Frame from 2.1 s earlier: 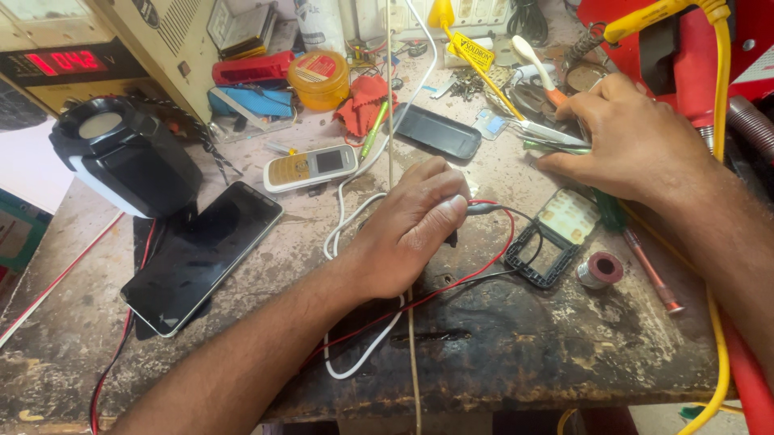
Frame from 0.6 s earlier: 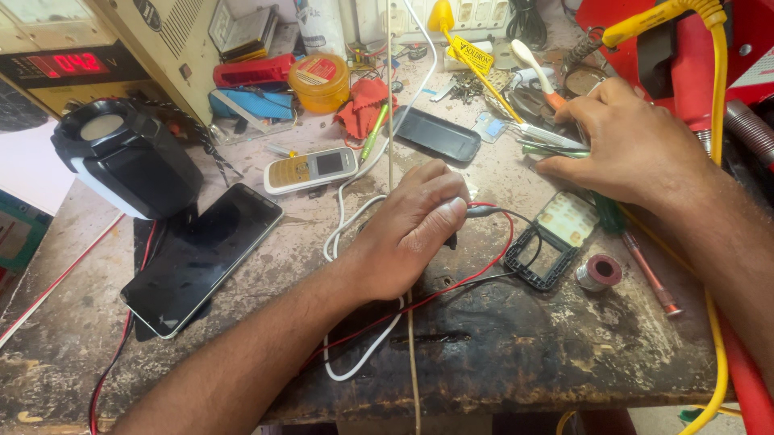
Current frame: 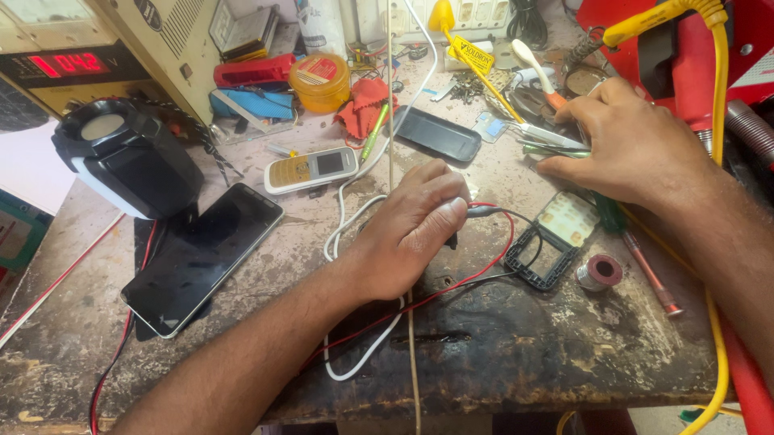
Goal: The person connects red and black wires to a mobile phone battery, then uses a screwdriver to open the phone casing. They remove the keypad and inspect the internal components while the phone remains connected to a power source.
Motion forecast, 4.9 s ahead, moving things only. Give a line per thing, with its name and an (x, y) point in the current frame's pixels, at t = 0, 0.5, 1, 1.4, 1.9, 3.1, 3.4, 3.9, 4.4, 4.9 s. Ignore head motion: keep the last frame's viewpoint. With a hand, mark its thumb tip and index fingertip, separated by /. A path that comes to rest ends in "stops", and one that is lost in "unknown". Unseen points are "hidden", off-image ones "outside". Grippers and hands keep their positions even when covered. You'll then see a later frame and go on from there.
right hand: (546, 176)/(567, 110) (544, 176)/(562, 108) (545, 176)/(561, 103) (546, 176)/(563, 106) (547, 175)/(565, 107) (546, 177)/(562, 109) (546, 176)/(562, 108) (546, 176)/(562, 107) (544, 178)/(565, 110) (524, 175)/(546, 121)

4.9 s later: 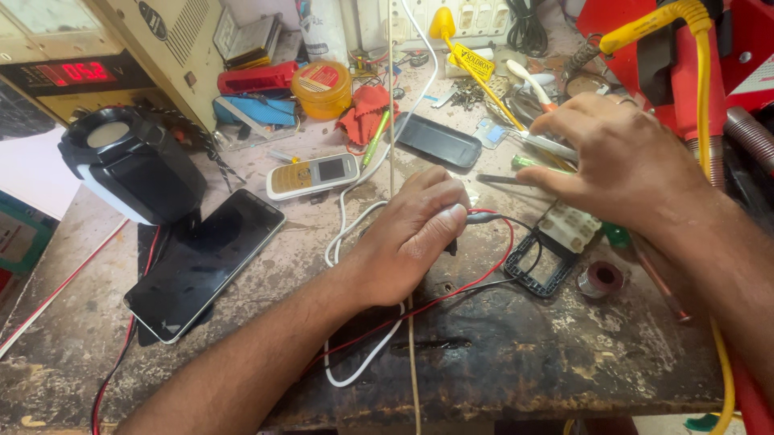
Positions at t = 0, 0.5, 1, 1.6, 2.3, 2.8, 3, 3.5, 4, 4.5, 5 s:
phone front casing with keypad: (553, 248) (553, 248) (543, 230) (539, 184) (514, 199) (484, 171) (486, 169) (507, 216) stops
silver tweezers: (551, 147) hidden hidden hidden hidden (535, 153) (535, 153) (517, 151) (516, 157) (505, 151) (515, 144)
right hand: (523, 180)/(544, 126) (517, 203)/(510, 179) (527, 178)/(524, 147) (529, 217)/(526, 171) (501, 193)/(505, 179) (497, 220)/(482, 203) (505, 224)/(486, 200) (530, 163)/(537, 152) (528, 152)/(535, 143) (529, 164)/(522, 158) (541, 187)/(533, 166)

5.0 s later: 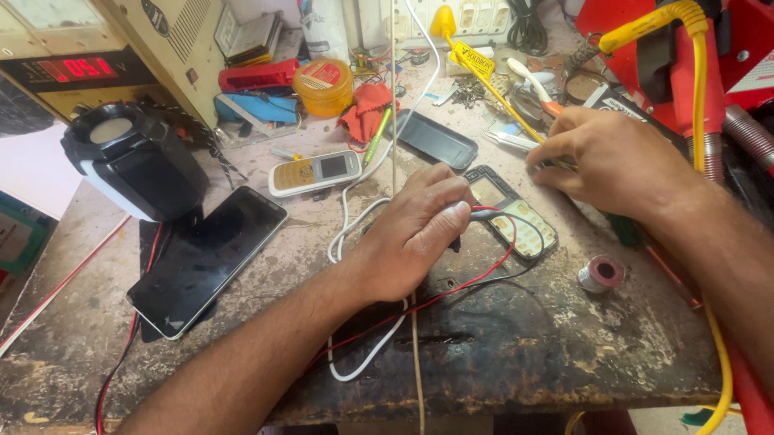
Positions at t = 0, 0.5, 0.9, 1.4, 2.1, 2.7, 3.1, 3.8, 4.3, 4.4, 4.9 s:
opened phone with blue circuit board: hidden hidden hidden hidden hidden hidden (438, 216) (430, 207) (422, 185) (430, 188) (451, 201)
black phone battery: hidden hidden hidden hidden hidden hidden (423, 177) (511, 159) (501, 174) (491, 190) (460, 221)
red and black clip wires: (468, 285) (471, 286) (472, 284) (471, 284) (471, 283) (473, 289) (474, 349) stops
white charging cable: (340, 243) (340, 243) (340, 243) (340, 243) (340, 243) (340, 243) (390, 292) (394, 295) (383, 289) (395, 301) (410, 315)
left hand: (464, 212)/(463, 224) (464, 211)/(461, 226) (464, 211)/(461, 224) (465, 210)/(461, 224) (464, 212)/(461, 225) (466, 210)/(463, 222) (441, 192)/(422, 165) (441, 235)/(399, 183) (403, 161)/(451, 185) (406, 166)/(459, 190) (417, 154)/(487, 178)
right hand: (542, 185)/(534, 165) (546, 144)/(547, 142) (537, 156)/(527, 140) (529, 164)/(517, 144) (524, 175)/(521, 154) (511, 221)/(496, 188) (507, 273)/(475, 238) (505, 175)/(496, 157) (504, 190)/(491, 171) (499, 207)/(479, 183) (470, 241)/(470, 177)

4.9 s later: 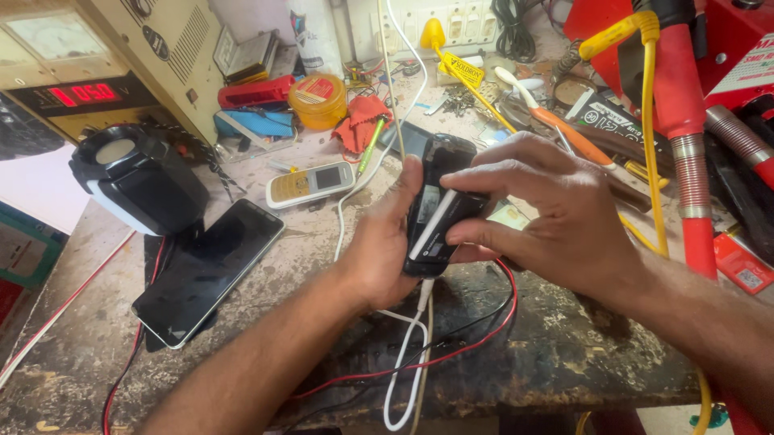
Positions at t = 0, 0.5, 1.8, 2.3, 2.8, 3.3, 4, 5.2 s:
opened phone with blue circuit board: (438, 205) (444, 206) (446, 177) (444, 190) (449, 203) (450, 213) stops
white charging cable: (399, 317) (406, 319) (393, 292) (396, 295) (393, 298) (387, 300) stops
left hand: (403, 161)/(472, 183) (409, 162)/(471, 178) (428, 206)/(426, 163) (447, 209)/(452, 179) (450, 211)/(463, 189) (442, 201)/(468, 200) (436, 191)/(458, 208) (435, 197)/(456, 212)
right hand: (454, 243)/(450, 182) (451, 238)/(450, 176) (462, 212)/(437, 167) (474, 197)/(462, 203) (479, 188)/(480, 216) (481, 196)/(468, 199) (480, 199)/(470, 200) (475, 206)/(479, 197)

